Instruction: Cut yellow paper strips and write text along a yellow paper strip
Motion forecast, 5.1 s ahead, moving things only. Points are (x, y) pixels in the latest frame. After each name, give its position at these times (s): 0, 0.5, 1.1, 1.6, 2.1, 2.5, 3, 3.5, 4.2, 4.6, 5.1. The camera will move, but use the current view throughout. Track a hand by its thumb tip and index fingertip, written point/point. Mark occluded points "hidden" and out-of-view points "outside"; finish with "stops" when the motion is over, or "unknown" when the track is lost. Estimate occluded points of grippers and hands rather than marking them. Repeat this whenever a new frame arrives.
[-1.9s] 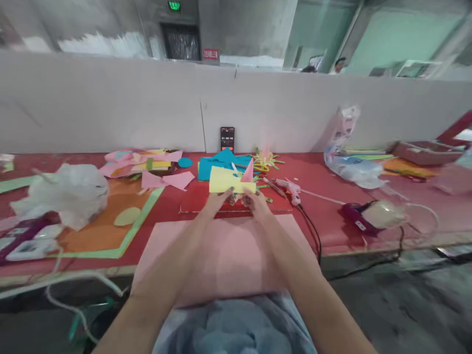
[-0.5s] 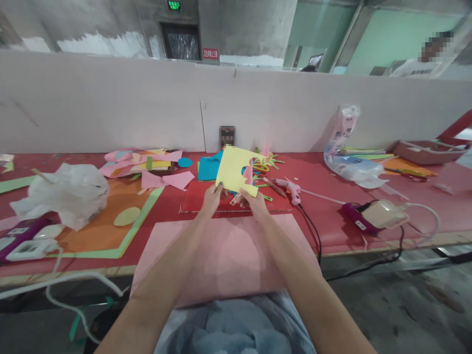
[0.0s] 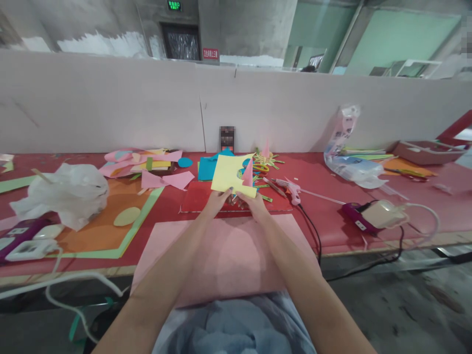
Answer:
yellow paper sheet: (229, 174) (228, 181) (223, 180) (229, 184) (229, 184) (228, 184) (225, 182) (200, 176) (203, 173) (203, 172) (200, 177)
left hand: (235, 187)/(232, 197) (235, 188)/(232, 199) (228, 183)/(226, 193) (236, 189)/(233, 196) (235, 189)/(234, 192) (236, 189)/(233, 195) (231, 185)/(229, 193) (209, 179)/(210, 178) (214, 179)/(213, 182) (215, 179)/(212, 178) (213, 180)/(210, 178)
right hand: (237, 192)/(236, 194) (237, 192)/(236, 194) (238, 191)/(236, 191) (240, 190)/(239, 194) (238, 192)/(237, 196) (237, 193)/(237, 194) (240, 190)/(240, 192) (265, 181)/(265, 188) (264, 182)/(263, 188) (258, 184)/(255, 185) (254, 186)/(252, 186)

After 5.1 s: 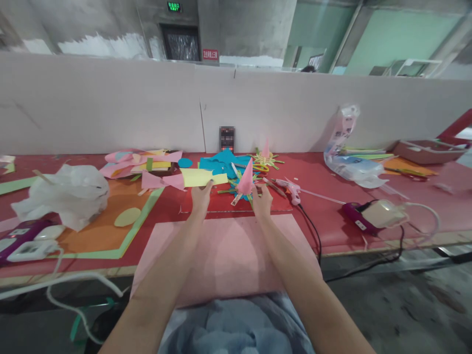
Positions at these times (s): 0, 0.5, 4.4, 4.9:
yellow paper sheet: (200, 178) (199, 177) (234, 181) (231, 179)
red and yellow scissors: (260, 169) (260, 169) (276, 160) (258, 179)
pink paper cone with radiating strips: (246, 184) (232, 183) hidden (233, 183)
left hand: (213, 180)/(210, 179) (213, 182)/(214, 183) (230, 195)/(231, 190) (226, 187)/(227, 190)
right hand: (254, 186)/(252, 186) (243, 190)/(240, 184) (280, 172)/(275, 180) (272, 184)/(265, 190)

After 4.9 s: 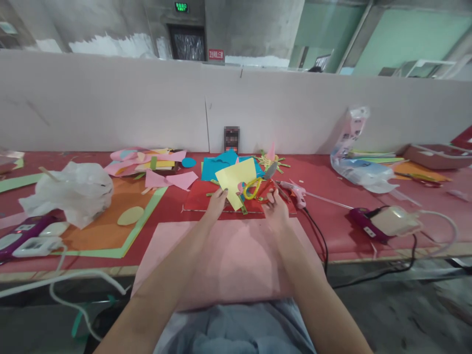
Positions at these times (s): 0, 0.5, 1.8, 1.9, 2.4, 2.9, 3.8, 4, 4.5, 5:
yellow paper sheet: (235, 180) (232, 175) (232, 172) (234, 173) (229, 172) (243, 178) (247, 180) (247, 180) (248, 181) (242, 181)
red and yellow scissors: (263, 181) (245, 184) (262, 184) (266, 183) (262, 184) (249, 188) (259, 187) (259, 187) (258, 188) (250, 190)
left hand: (230, 188)/(231, 190) (230, 188)/(231, 190) (224, 183)/(227, 185) (225, 184)/(227, 186) (220, 181)/(222, 183) (237, 191)/(237, 192) (228, 185)/(225, 177) (232, 188)/(229, 177) (230, 185)/(227, 183) (231, 187)/(224, 191)
right hand: (278, 186)/(271, 192) (256, 193)/(251, 195) (250, 183)/(249, 184) (250, 183)/(250, 183) (251, 187)/(255, 194) (239, 193)/(244, 193) (245, 191)/(251, 193) (245, 191)/(251, 192) (245, 191)/(251, 193) (239, 196)/(246, 195)

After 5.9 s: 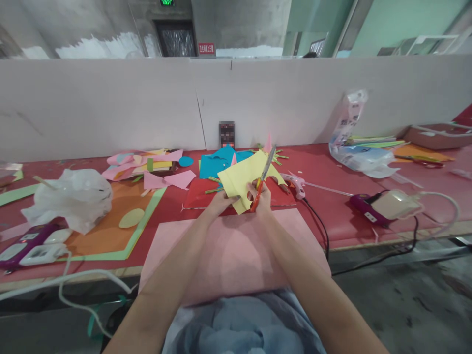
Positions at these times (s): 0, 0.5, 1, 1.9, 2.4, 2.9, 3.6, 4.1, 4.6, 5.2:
yellow paper sheet: (246, 177) (247, 178) (244, 174) (248, 177) (246, 176) (215, 160) (195, 163) (192, 168) (197, 172) (203, 160)
red and yellow scissors: (261, 181) (264, 182) (250, 183) (259, 181) (262, 181) (250, 183) (238, 191) (236, 195) (238, 194) (241, 192)
left hand: (242, 197)/(240, 191) (245, 200)/(243, 192) (240, 192)/(238, 191) (235, 187)/(232, 194) (238, 190)/(236, 194) (214, 177)/(212, 180) (206, 175)/(204, 178) (205, 176)/(200, 175) (211, 176)/(206, 174) (208, 164)/(208, 167)
right hand: (247, 183)/(254, 185) (250, 182)/(256, 185) (237, 188)/(247, 190) (244, 185)/(252, 189) (246, 184)/(248, 183) (241, 186)/(247, 189) (234, 195)/(239, 193) (232, 199)/(237, 192) unknown

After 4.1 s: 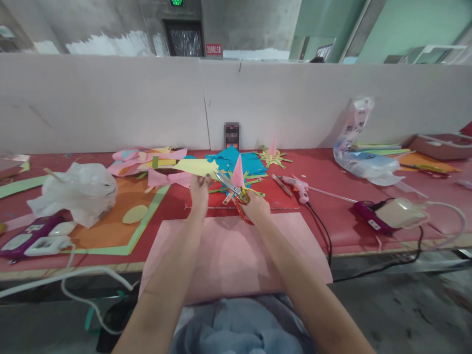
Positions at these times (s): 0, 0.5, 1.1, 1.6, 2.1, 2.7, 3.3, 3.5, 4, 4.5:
yellow paper sheet: (197, 167) (202, 171) (209, 160) (225, 136) (224, 138) (235, 139) (232, 140) (229, 139) (236, 140) (234, 142)
red and yellow scissors: (239, 196) (242, 195) (245, 193) stops
left hand: (210, 176)/(205, 174) (216, 176)/(210, 174) (214, 164)/(213, 167) (228, 147)/(228, 148) (228, 148)/(226, 150) (234, 153)/(232, 155) (232, 154)/(232, 155) (232, 155)/(231, 154) (234, 156)/(228, 160) (235, 158)/(229, 160)

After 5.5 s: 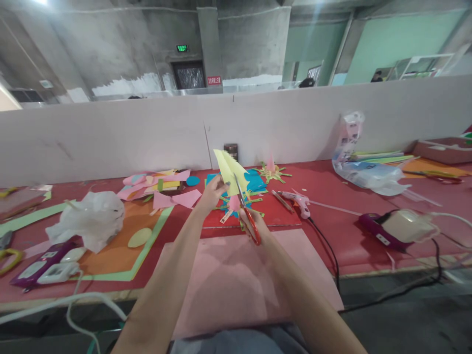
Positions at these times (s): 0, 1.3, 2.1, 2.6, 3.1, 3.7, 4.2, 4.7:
yellow paper sheet: (232, 171) (231, 172) (240, 175) stops

